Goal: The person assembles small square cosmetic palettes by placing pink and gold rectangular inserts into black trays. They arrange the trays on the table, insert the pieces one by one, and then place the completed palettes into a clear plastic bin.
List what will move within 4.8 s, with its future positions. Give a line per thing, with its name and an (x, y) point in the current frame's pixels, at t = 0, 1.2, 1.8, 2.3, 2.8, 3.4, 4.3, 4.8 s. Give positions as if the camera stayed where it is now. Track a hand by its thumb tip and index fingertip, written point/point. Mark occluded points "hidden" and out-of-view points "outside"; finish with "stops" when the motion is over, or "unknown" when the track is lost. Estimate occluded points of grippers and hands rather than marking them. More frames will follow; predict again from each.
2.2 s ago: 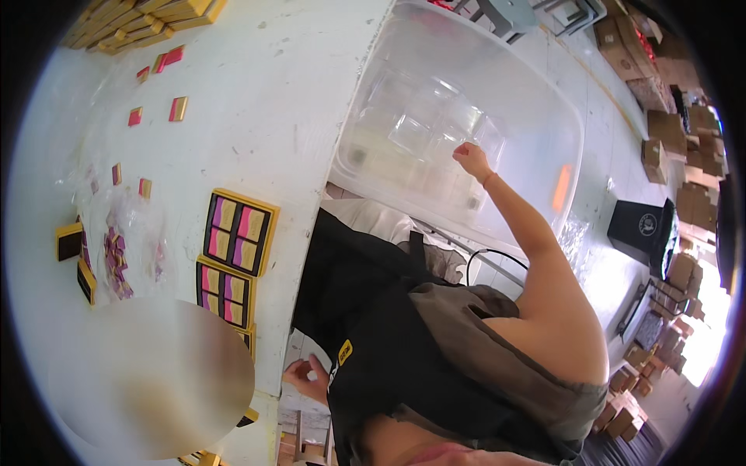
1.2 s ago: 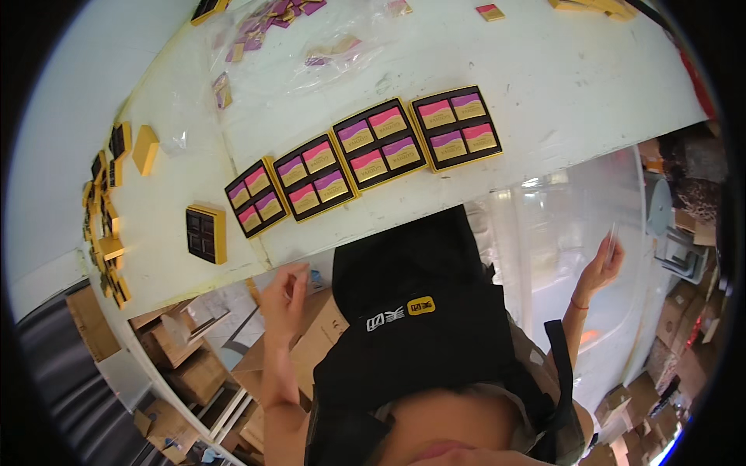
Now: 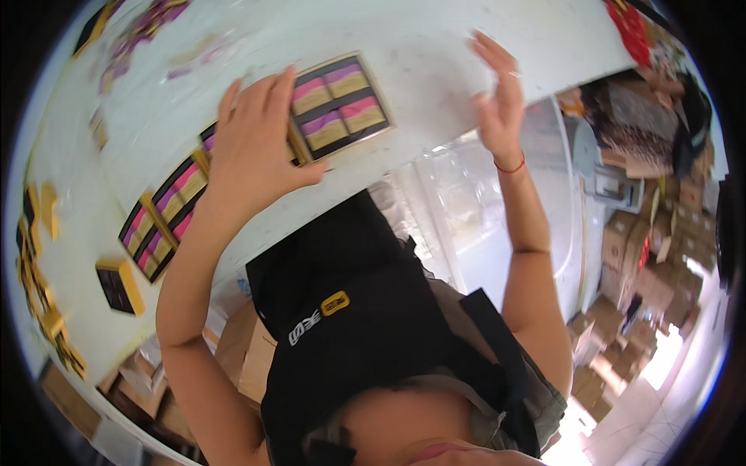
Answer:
filled gold palette tray: (336, 107) (386, 87) stops
filled gold palette tray: (212, 140) (212, 140) (278, 145) (277, 154) (279, 157) (290, 143) (292, 130) (292, 130)
clear plastic lid: (336, 107) (386, 87) stops
clear plastic lid: hidden (518, 184) (285, 141) (282, 152) (279, 157) (298, 142) (291, 131) (291, 131)
clear plastic lid: hidden hidden hidden hidden hidden hidden (501, 215) (280, 242)
clear plastic lid: hidden hidden hidden hidden hidden hidden (498, 215) (300, 235)
clear plastic lid: hidden hidden hidden hidden hidden hidden (498, 215) (306, 252)
left hand: (312, 160)/(299, 69) (254, 203)/(205, 133) (293, 197)/(222, 103) (292, 197)/(246, 111) (284, 199)/(242, 108) (291, 200)/(266, 147) (326, 227)/(321, 205) (353, 301)/(214, 239)
right hand: (462, 92)/(474, 46) (527, 190)/(522, 191) (329, 179)/(283, 131) (310, 192)/(247, 152) (297, 191)/(243, 120) (487, 224)/(470, 235) (510, 222)/(509, 206) (315, 212)/(271, 191)

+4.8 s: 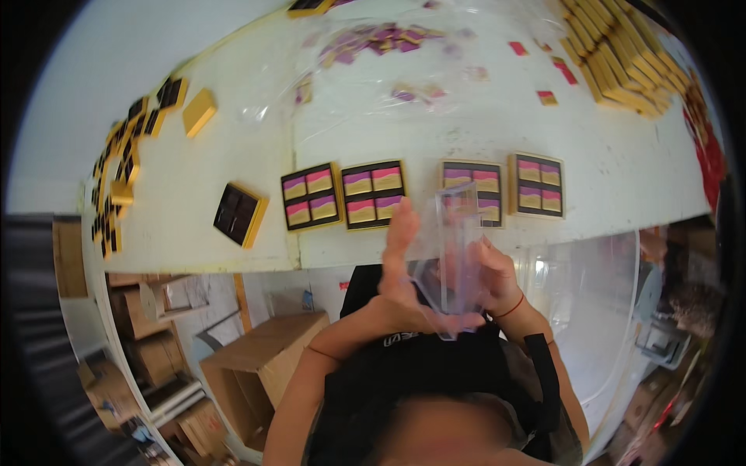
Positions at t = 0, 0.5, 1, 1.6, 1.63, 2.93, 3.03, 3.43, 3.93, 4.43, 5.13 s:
filled gold palette tray: (374, 193) (374, 193) (375, 187) (390, 190) (391, 190) (401, 187) (402, 187) (401, 191) (396, 187) stops
clear plastic lid: (455, 250) (377, 186) (375, 186) (390, 192) (390, 191) (400, 188) (402, 187) (401, 191) (396, 187) stops
clear plastic lid: (459, 256) (489, 191) (490, 199) (491, 198) (491, 199) (496, 210) (495, 210) (496, 214) (423, 268) (303, 201) (308, 200)
clear plastic lid: (457, 270) (492, 232) (497, 233) (489, 232) (489, 233) (492, 243) (492, 243) (491, 247) (429, 274) (461, 242) (568, 289)
left hand: (471, 322)/(422, 220) (388, 233)/(341, 158) (370, 225)/(370, 150) (383, 230)/(410, 168) (384, 230)/(410, 168) (407, 225)/(418, 165) (415, 225)/(423, 163) (423, 217)/(435, 147) (389, 315)/(427, 226) (295, 240)/(308, 184) (313, 233)/(318, 186)
right hand: (486, 242)/(447, 218) (513, 227)/(496, 218) (517, 230)/(507, 217) (508, 230)/(499, 220) (509, 231)/(499, 221) (511, 241)/(503, 228) (509, 242)/(503, 228) (506, 247)/(498, 231) (443, 254)/(418, 234) (492, 221)/(460, 203) (591, 273)/(585, 265)

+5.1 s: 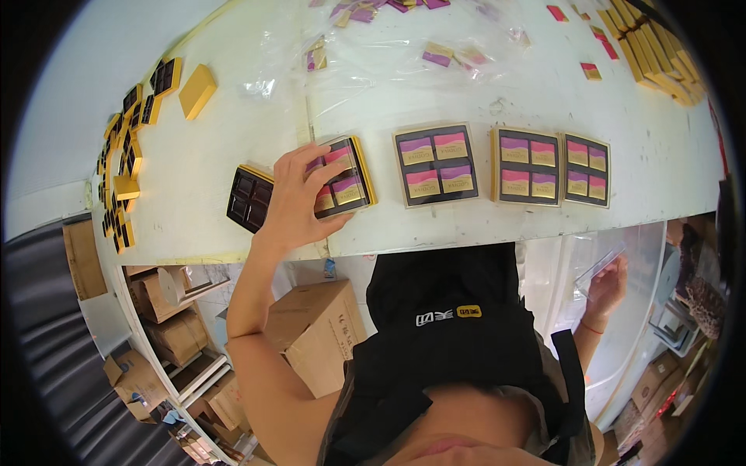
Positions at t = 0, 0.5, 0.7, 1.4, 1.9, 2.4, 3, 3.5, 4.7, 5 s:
filled gold palette tray: (585, 170) (585, 170) (585, 170) (585, 170) (585, 170) (585, 170) (606, 145) (499, 163) hidden hidden
filled gold palette tray: (526, 167) (526, 167) (526, 167) (526, 167) (526, 167) (394, 145) (432, 159) (481, 164) (693, 116) (692, 119)
filled gold palette tray: (435, 164) (435, 164) (435, 164) (424, 132) (513, 175) (394, 138) (432, 157) (488, 162) (701, 119) (699, 120)
filled gold palette tray: (338, 178) (352, 167) (350, 174) (353, 169) (361, 159) (390, 161) (432, 163) (482, 167) (688, 114) (684, 119)
clear plastic lid: (585, 170) (585, 170) (585, 170) (585, 170) (585, 170) (585, 170) (612, 146) (501, 163) hidden hidden
clear plastic lid: (526, 167) (526, 167) (526, 167) (526, 167) (526, 167) (399, 141) hidden hidden hidden hidden
clear plastic lid: (435, 164) (435, 164) (435, 164) (432, 127) (521, 171) (410, 130) (432, 156) hidden hidden hidden
clear plastic lid: (333, 178) (347, 167) (346, 174) (354, 168) (362, 158) (390, 161) hidden hidden hidden hidden
left hand: (341, 213)/(345, 164) (357, 208)/(366, 145) (358, 215)/(362, 150) (332, 183)/(310, 156) (339, 175)/(323, 144) (318, 189)/(355, 141) (374, 175)/(392, 141) (425, 158)/(449, 143) (702, 123)/(674, 99) (682, 160)/(664, 132)
right hand: (621, 263)/(616, 253) (573, 311)/(579, 319) (618, 259)/(636, 255) (468, 173)/(410, 96) (496, 213)/(435, 122) (427, 199)/(361, 94) (603, 189)/(614, 116) (515, 235)/(559, 118) (708, 147)/(700, 127) (710, 159)/(702, 139)

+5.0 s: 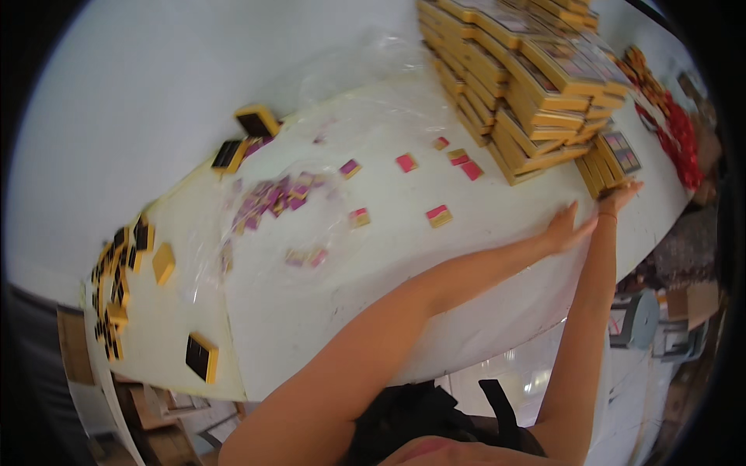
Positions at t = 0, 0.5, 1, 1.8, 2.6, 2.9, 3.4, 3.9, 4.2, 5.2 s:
gold tray with black liner: (202, 356) (202, 356) (202, 356) (202, 356) (202, 356) (202, 356) (202, 356) (228, 351) (269, 358) (292, 354)
gold tray with black liner: (163, 263) (163, 263) (163, 263) (162, 257) (230, 352) (288, 346) (302, 350) (297, 352) (332, 346) (347, 348)
purple and gold insert: hidden hidden hidden hidden hidden (416, 199) (299, 324) (318, 383) (349, 373) (442, 347)
bunch of pink and gold inserts: (452, 175) (452, 175) (362, 206) (345, 265) stops
left hand: (594, 224)/(572, 203) (330, 373)/(339, 359) (263, 380)/(267, 374) (177, 266)/(161, 261) (199, 354)/(226, 338) (263, 362)/(269, 340) (300, 374)/(277, 349) (245, 367)/(214, 347) (284, 381)/(257, 356) (149, 238)/(137, 242)
right hand: (640, 182)/(626, 167) (454, 189)/(465, 160) (372, 216)/(370, 207) (380, 77)/(387, 74) (372, 181)/(355, 167) (410, 205)/(409, 191) (306, 323)/(301, 310) (328, 376)/(312, 375) (352, 363)/(339, 361) (450, 346)/(457, 338)

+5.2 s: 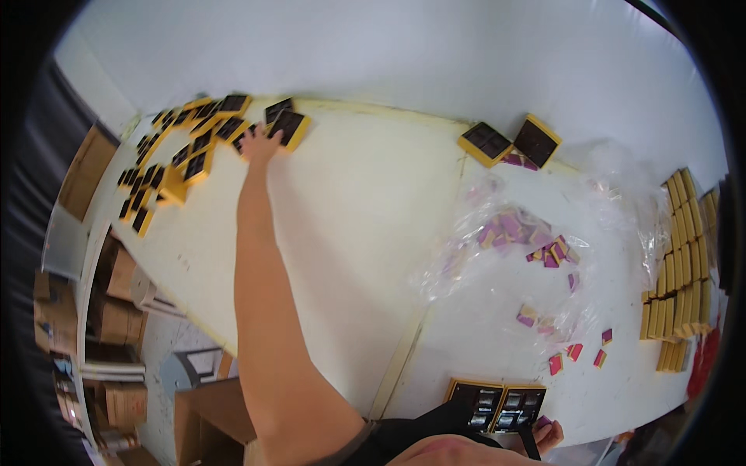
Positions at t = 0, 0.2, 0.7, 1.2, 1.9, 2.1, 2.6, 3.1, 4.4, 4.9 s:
gold tray with black liner: (476, 403) (476, 403) (476, 403) (512, 399) (520, 397) (518, 396) (538, 402) (538, 403) (532, 405) (532, 405)
gold tray with black liner: (289, 129) (291, 136) (366, 341) (465, 402) (469, 403) (466, 400) (489, 399) stops
gold tray with black liner: (245, 140) (246, 139) (305, 316) (407, 383) (415, 389) (409, 390) (409, 390) (403, 379) (436, 397) (436, 397)
purple and gold insert: (542, 424) (539, 428) (532, 422) (514, 417) (518, 414) (516, 414) (533, 421) (527, 424) (589, 409) (584, 409)
pink and gold insert: (555, 363) (555, 363) (555, 363) (555, 363) (555, 363) (555, 363) (555, 363) (555, 363) (562, 357) (567, 352)
left hand: (281, 131)/(259, 123) (281, 142)/(267, 137) (348, 350)/(319, 344) (431, 419)/(417, 409) (420, 432)/(422, 418) (475, 428)/(480, 408) (464, 425)/(491, 417) (389, 408)/(400, 389) (571, 360)/(575, 358) outside
right hand: (551, 426)/(556, 422) (548, 431)/(554, 428) (535, 428)/(539, 424) (522, 413)/(525, 408) (527, 411)/(531, 405) (525, 411)/(529, 406) (542, 417)/(545, 413) (535, 421)/(538, 418) (589, 415)/(592, 410) (582, 411)/(595, 396)

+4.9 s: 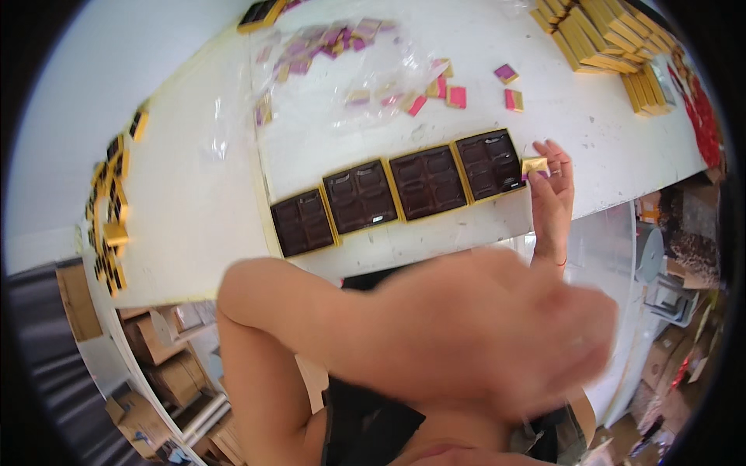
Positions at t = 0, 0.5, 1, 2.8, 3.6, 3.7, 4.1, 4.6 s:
purple and gold insert: (535, 168) (555, 151) (532, 160) (352, 196) (334, 229) (335, 230) (330, 235) (329, 232)
purple and gold insert: hidden hidden hidden (283, 207) (305, 209) (306, 209) (302, 214) (296, 215)
pink and gold insert: (443, 106) (451, 100) (458, 95) hidden hidden hidden hidden hidden
clear plastic bag of purple inserts: (330, 56) (330, 56) (326, 50) (345, 70) stops
left hand: (540, 308)/(559, 291) (465, 158)/(476, 145) (312, 77)/(303, 66) (260, 204)/(283, 198) (290, 212)/(281, 209) (293, 213)/(282, 209) (297, 220)/(289, 216) (325, 100)/(310, 89)
right hand: (533, 171)/(540, 146) (558, 157)/(560, 141) (538, 163)/(540, 148) (338, 213)/(331, 198) (329, 230)/(319, 226) (332, 235)/(320, 226) (344, 250)/(319, 234) (357, 98)/(352, 85)

